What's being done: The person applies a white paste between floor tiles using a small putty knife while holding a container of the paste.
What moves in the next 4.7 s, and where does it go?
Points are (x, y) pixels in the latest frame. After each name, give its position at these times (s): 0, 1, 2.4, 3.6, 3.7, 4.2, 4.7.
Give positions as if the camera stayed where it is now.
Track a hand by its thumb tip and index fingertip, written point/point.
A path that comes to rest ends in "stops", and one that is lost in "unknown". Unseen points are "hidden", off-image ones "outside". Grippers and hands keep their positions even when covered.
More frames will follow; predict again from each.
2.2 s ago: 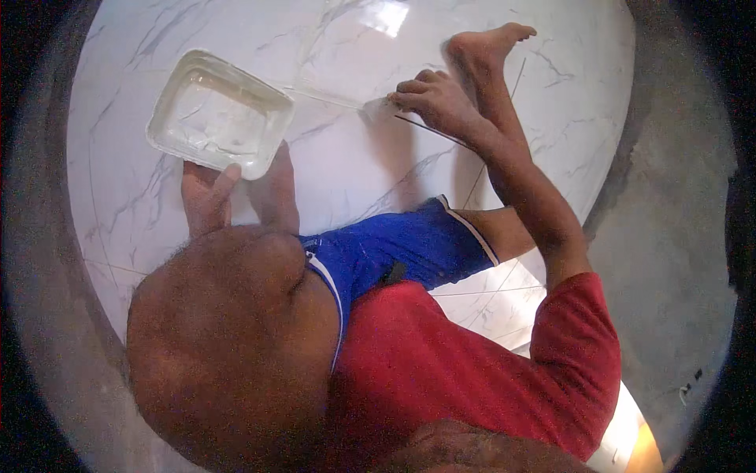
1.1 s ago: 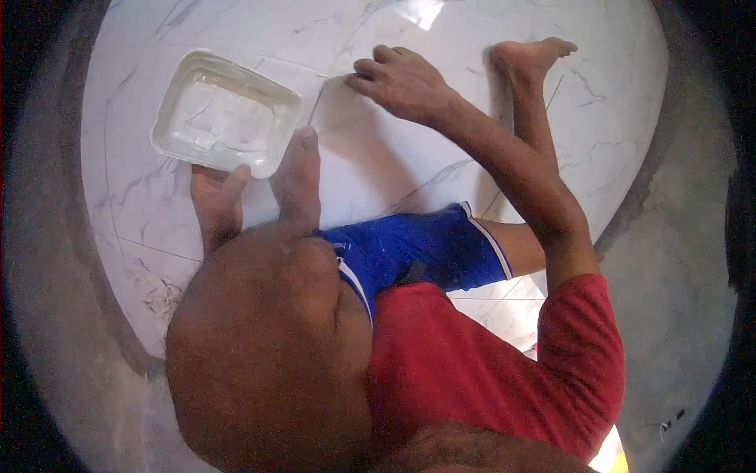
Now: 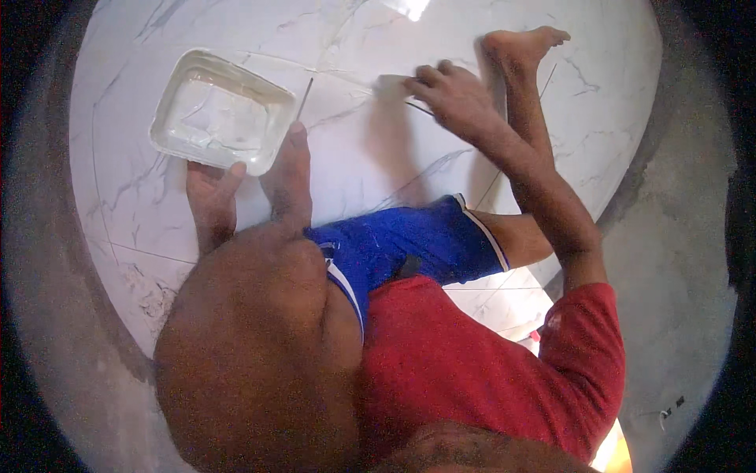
white plastic paste container: (222, 112) (222, 115) (227, 119) (236, 116) stops
small putty knife: (400, 88) (455, 104) (348, 35) outside outside outside outside
right hand: (428, 98)/(410, 83) (471, 119)/(464, 102) (358, 34)/(377, 37) outside outside outside outside

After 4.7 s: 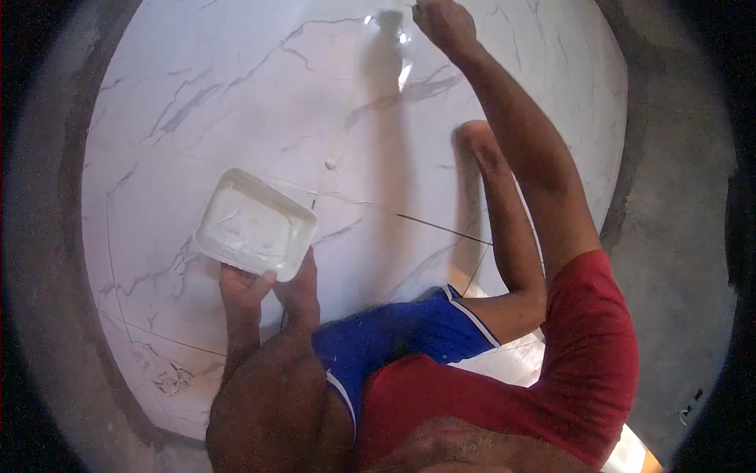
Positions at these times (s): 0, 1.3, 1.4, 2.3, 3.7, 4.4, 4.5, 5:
small putty knife: (409, 6) (336, 164) (329, 178) (403, 207) (418, 219) (401, 237) (401, 221) (396, 236)
left hand: (272, 273)/(242, 235) (270, 275)/(243, 238) (269, 276)/(242, 240) (265, 278)/(236, 238) (269, 278)/(241, 237) (263, 276)/(238, 234) (264, 276)/(239, 233) (257, 270)/(233, 231)
right hand: (420, 10)/(426, 13) (351, 173)/(357, 173) (346, 191)/(351, 190) (419, 219)/(416, 207) (428, 233)/(428, 222) (399, 268)/(409, 242) (400, 252)/(410, 226) (398, 264)/(403, 244)

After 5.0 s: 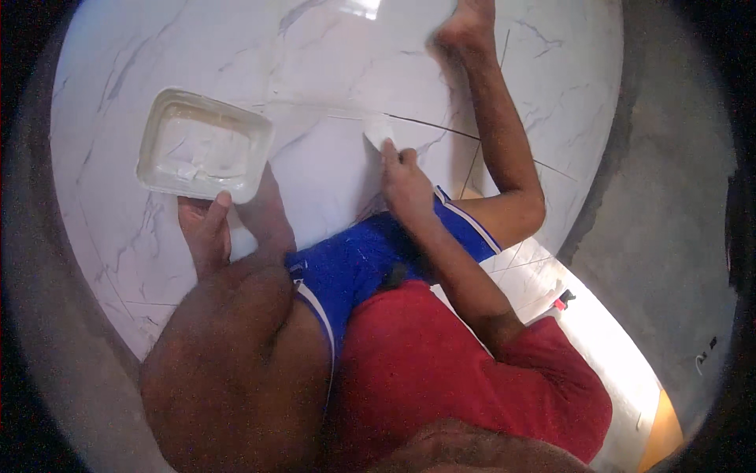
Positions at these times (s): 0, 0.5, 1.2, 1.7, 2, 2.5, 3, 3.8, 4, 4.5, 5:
white plastic paste container: (206, 145) (192, 158) (196, 151) (195, 152) (199, 149) (196, 154) stops
small putty knife: (380, 137) (294, 112) (334, 97) (380, 105) (340, 90) (374, 109) (297, 83) (319, 90) (396, 110) (404, 115) (380, 132)
right hand: (388, 168)/(391, 145) (315, 127)/(303, 114) (351, 108)/(349, 100) (397, 117)/(397, 110) (358, 99)/(359, 91) (393, 123)/(391, 116) (313, 89)/(316, 82) (335, 100)/(334, 93) (415, 120)/(412, 114) (413, 132)/(417, 115) (378, 165)/(389, 140)

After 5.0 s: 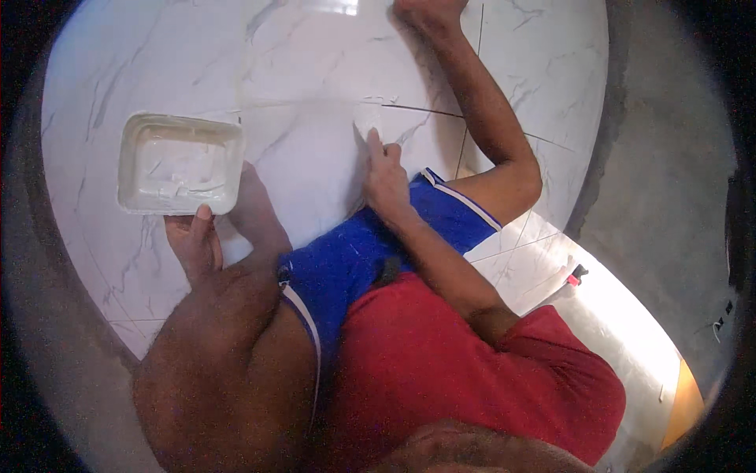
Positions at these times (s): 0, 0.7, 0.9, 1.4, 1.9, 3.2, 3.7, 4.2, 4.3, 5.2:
white plastic paste container: (181, 164) (181, 159) (179, 165) (181, 164) (182, 165) (187, 179) (178, 177) (175, 178) (175, 173) (176, 179)
small putty knife: (369, 123) (385, 129) (353, 125) (411, 100) (381, 119) (279, 30) (263, 76) (246, 108) (255, 107) (271, 87)
left hand: (204, 206)/(178, 179) (203, 207)/(178, 180) (202, 206)/(176, 181) (203, 207)/(178, 180) (205, 208)/(178, 181) (214, 214)/(185, 195) (206, 213)/(175, 195) (204, 212)/(172, 194) (203, 211)/(172, 192) (203, 208)/(180, 193)
right hand: (370, 156)/(379, 130) (388, 153)/(385, 129) (385, 136)/(368, 119) (435, 116)/(422, 104) (387, 131)/(395, 127) (296, 36)/(303, 38) (280, 78)/(287, 77) (265, 114)/(271, 114) (272, 116)/(279, 115) (290, 74)/(289, 86)

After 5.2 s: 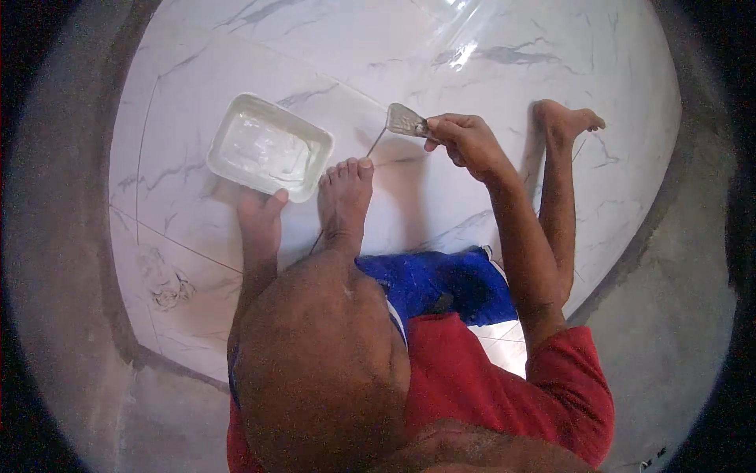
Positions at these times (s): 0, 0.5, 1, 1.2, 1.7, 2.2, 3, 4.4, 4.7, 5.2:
white plastic paste container: (270, 148) (274, 146) (272, 144) (273, 140) (271, 143) (272, 139) (275, 137) stops
small putty knife: (409, 122) (331, 69) (385, 96) (365, 78) (383, 87) (371, 68) (414, 129) (435, 150) (416, 106) (433, 129)
left hand: (284, 194)/(266, 162) (287, 194)/(263, 158) (288, 190)/(260, 154) (291, 188)/(267, 152) (288, 190)/(266, 157) (288, 187)/(268, 154) (289, 185)/(268, 150) stops
right hand: (433, 123)/(424, 131) (348, 73)/(351, 69) (402, 105)/(398, 97) (390, 90)/(386, 80) (397, 104)/(394, 94) (390, 79)/(388, 69) (428, 149)/(428, 130) (447, 170)/(441, 149) (434, 130)/(426, 111) (452, 149)/(442, 133)

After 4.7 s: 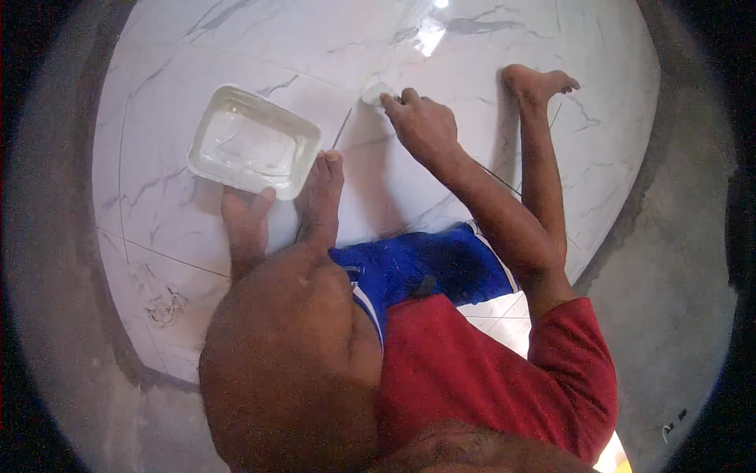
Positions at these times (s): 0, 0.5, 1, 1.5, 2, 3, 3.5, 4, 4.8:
white plastic paste container: (254, 142) (250, 144) (251, 144) (254, 147) (262, 141) (307, 130) (304, 127) (295, 122) (290, 65)
small putty knife: (379, 96) (399, 116) (401, 121) (372, 93) (461, 153) (404, 84) (389, 111) (404, 127) (298, 40)
left hand: (271, 194)/(244, 156) (270, 194)/(243, 156) (269, 195)/(242, 154) (269, 194)/(245, 158) (275, 191)/(250, 149) (315, 178)/(286, 134) (319, 174)/(297, 133) (309, 193)/(287, 150) (300, 113)/(275, 76)
right hand: (401, 116)/(390, 100) (421, 132)/(409, 119) (418, 134)/(418, 128) (390, 112)/(392, 102) (474, 158)/(479, 153) (434, 98)/(421, 95) (414, 125)/(408, 120) (429, 145)/(427, 131) (319, 58)/(322, 44)

